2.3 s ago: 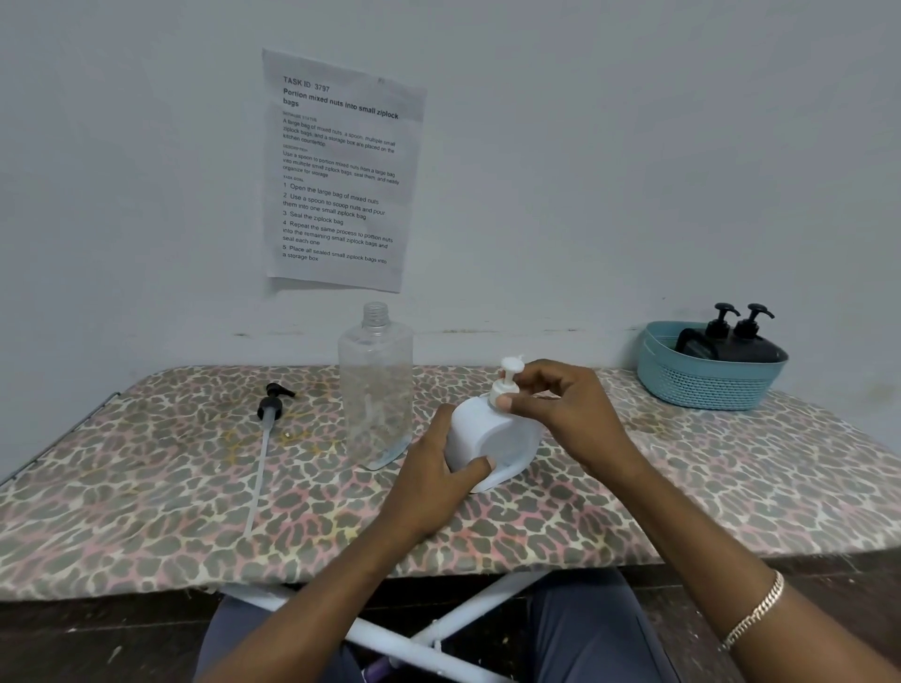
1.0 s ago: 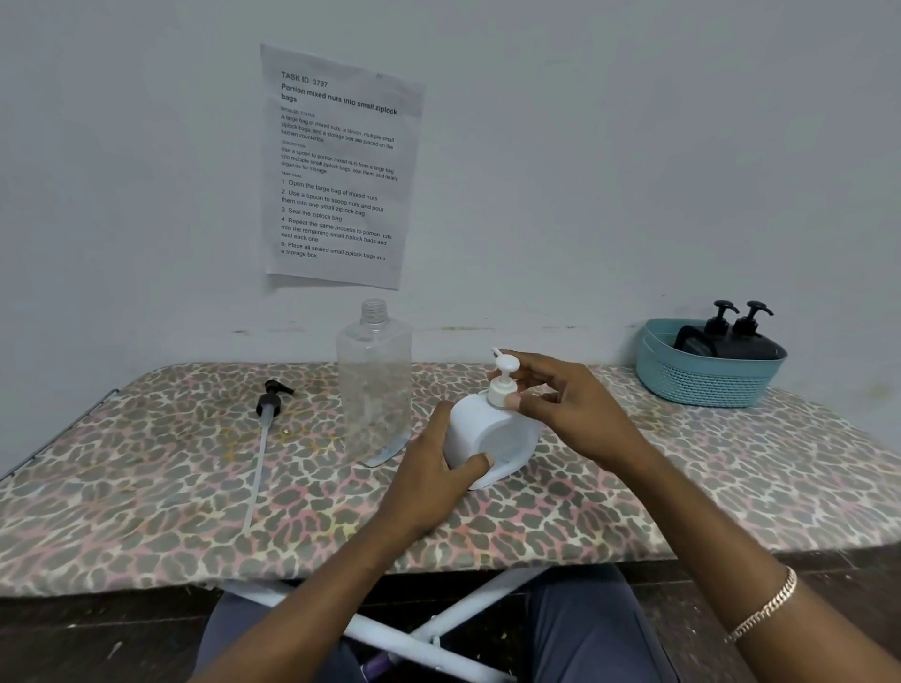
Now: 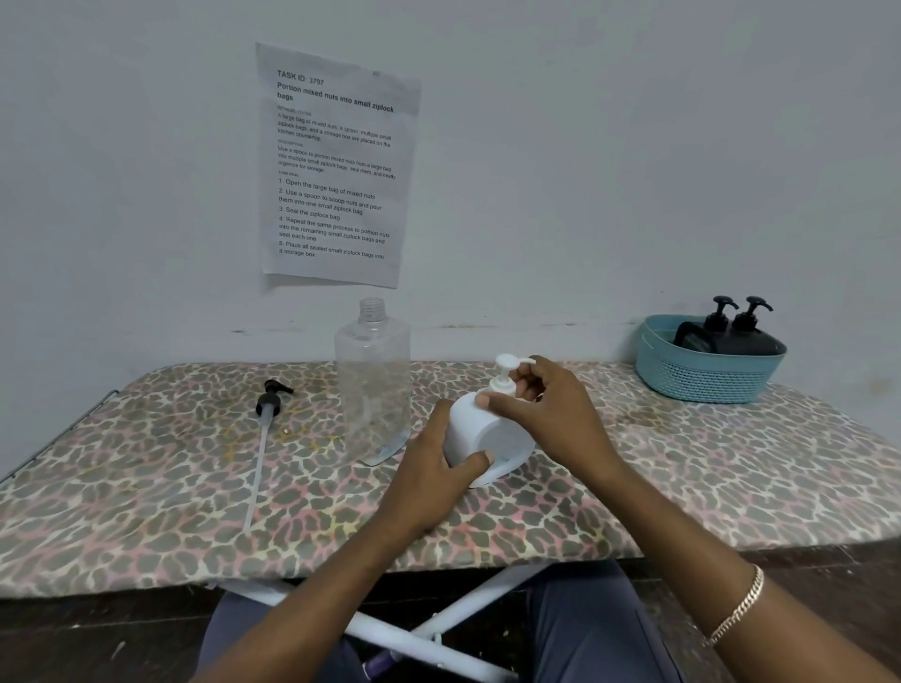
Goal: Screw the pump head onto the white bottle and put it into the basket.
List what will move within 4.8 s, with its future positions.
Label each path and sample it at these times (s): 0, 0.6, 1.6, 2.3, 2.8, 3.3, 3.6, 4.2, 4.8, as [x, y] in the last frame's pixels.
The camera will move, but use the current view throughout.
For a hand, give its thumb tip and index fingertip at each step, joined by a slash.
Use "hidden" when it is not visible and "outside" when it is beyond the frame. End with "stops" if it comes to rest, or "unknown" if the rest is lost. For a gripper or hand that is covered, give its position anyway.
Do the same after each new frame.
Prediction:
white bottle: [490, 437] [492, 436] [486, 440] [499, 440] [506, 437] [594, 334] [661, 277] [687, 306] [682, 338]
white pump head: [505, 375] [501, 375] [497, 374] [508, 379] [513, 380] [614, 282] [680, 224] [701, 259] [685, 308]
left hand: [489, 447]/[475, 405] [491, 446]/[474, 404] [492, 447]/[466, 414] [493, 441]/[472, 393] [484, 426]/[479, 383] [563, 314]/[542, 321] [638, 257]/[616, 266] [688, 280]/[655, 277] [676, 333]/[665, 321]
right hand: [483, 396]/[506, 384] [495, 394]/[486, 375] [489, 400]/[498, 370] [499, 407]/[493, 380] [535, 438]/[512, 397] [610, 335]/[617, 317] [673, 271]/[686, 262] [688, 289]/[719, 272] [678, 333]/[691, 345]

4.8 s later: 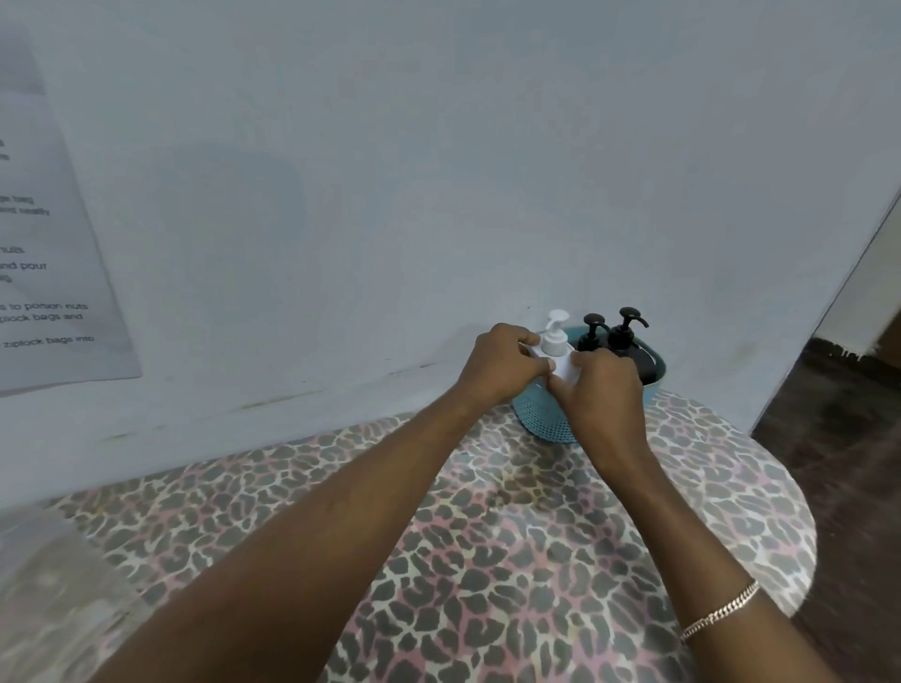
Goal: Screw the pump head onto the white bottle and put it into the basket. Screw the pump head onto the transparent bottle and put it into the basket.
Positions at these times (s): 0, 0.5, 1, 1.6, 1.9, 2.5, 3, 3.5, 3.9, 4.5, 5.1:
transparent bottle: [56, 599] [56, 599] [56, 599] [56, 599] [56, 599] outside [91, 557] [88, 554] [36, 601] [58, 613] [67, 599]
left hand: [548, 368]/[536, 347] [534, 370]/[526, 383] [528, 385]/[513, 360] [291, 567]/[281, 505] outside outside outside outside outside/[11, 664] outside/[23, 657] outside/[29, 648]
right hand: [550, 369]/[566, 383] [556, 371]/[564, 380] [552, 384]/[559, 375] [365, 512]/[384, 466] [182, 633]/[214, 562] outside outside outside outside unknown

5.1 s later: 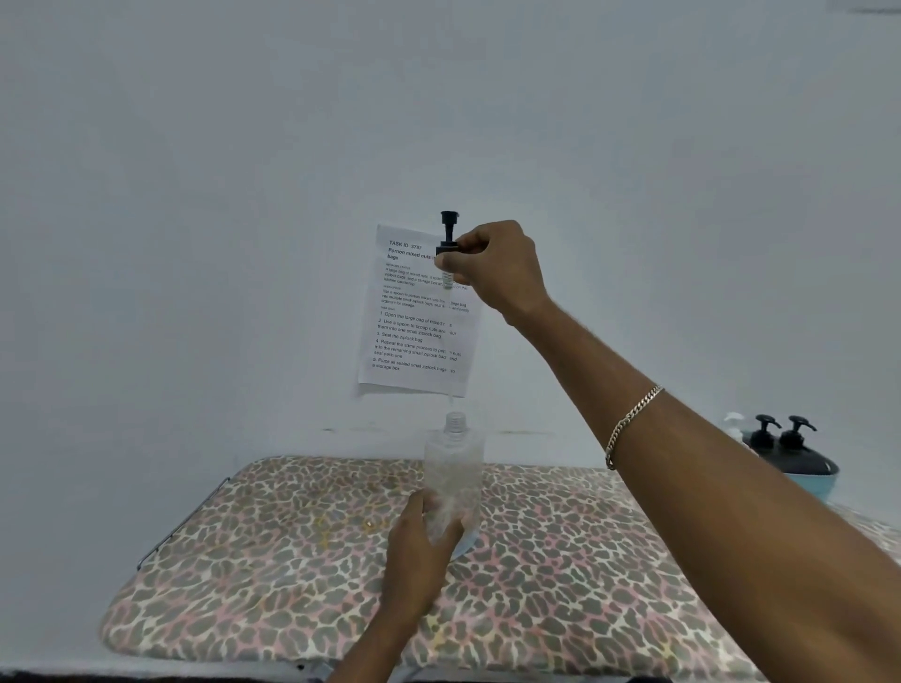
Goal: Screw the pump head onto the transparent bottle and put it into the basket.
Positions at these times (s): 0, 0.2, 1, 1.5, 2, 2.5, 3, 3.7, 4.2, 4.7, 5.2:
transparent bottle: [453, 482] [453, 482] [452, 482] [452, 486] [490, 510] [508, 525] stops
black pump head with tube: [448, 246] [451, 258] [457, 366] [453, 393] [492, 418] [512, 436] stops
left hand: [461, 511]/[441, 495] [462, 511]/[441, 495] [463, 509]/[439, 491] [467, 508]/[440, 491] [497, 532]/[481, 498] [503, 545]/[495, 493] stops
right hand: [442, 263]/[454, 265] [445, 274]/[457, 275] [451, 378]/[459, 370] [451, 406]/[454, 391] [499, 430]/[488, 412] [528, 447]/[507, 422] [518, 443]/[498, 419] [517, 445]/[502, 419] [506, 444]/[499, 422] [513, 454]/[502, 432] [513, 456]/[500, 430]

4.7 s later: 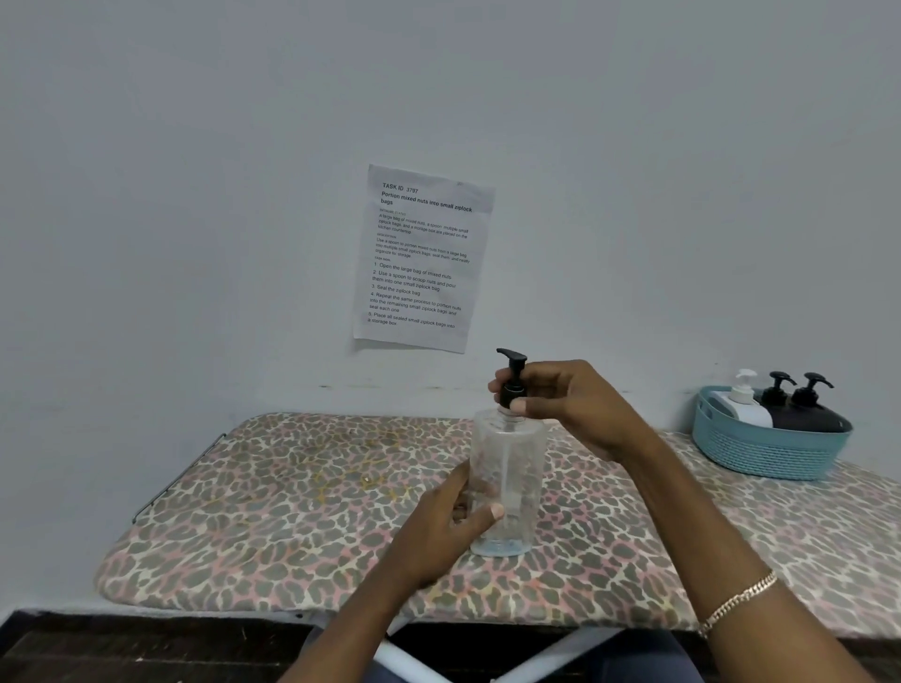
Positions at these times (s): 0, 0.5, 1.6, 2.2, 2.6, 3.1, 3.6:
transparent bottle: [507, 480] [506, 481] [508, 480] [505, 478] [524, 468] [651, 391] [683, 400]
black pump head with tube: [512, 387] [513, 389] [516, 390] [510, 390] [529, 387] [659, 328] [691, 343]
left hand: [503, 501]/[496, 455] [504, 501]/[495, 455] [506, 503]/[496, 466] [502, 499]/[494, 464] [515, 481]/[511, 443] [668, 424]/[625, 372] [692, 426]/[651, 378]
right hand: [514, 410]/[502, 388] [513, 412]/[501, 385] [508, 413]/[494, 386] [496, 422]/[502, 375] [541, 443]/[533, 396] [649, 368]/[676, 341] [675, 374]/[708, 356]

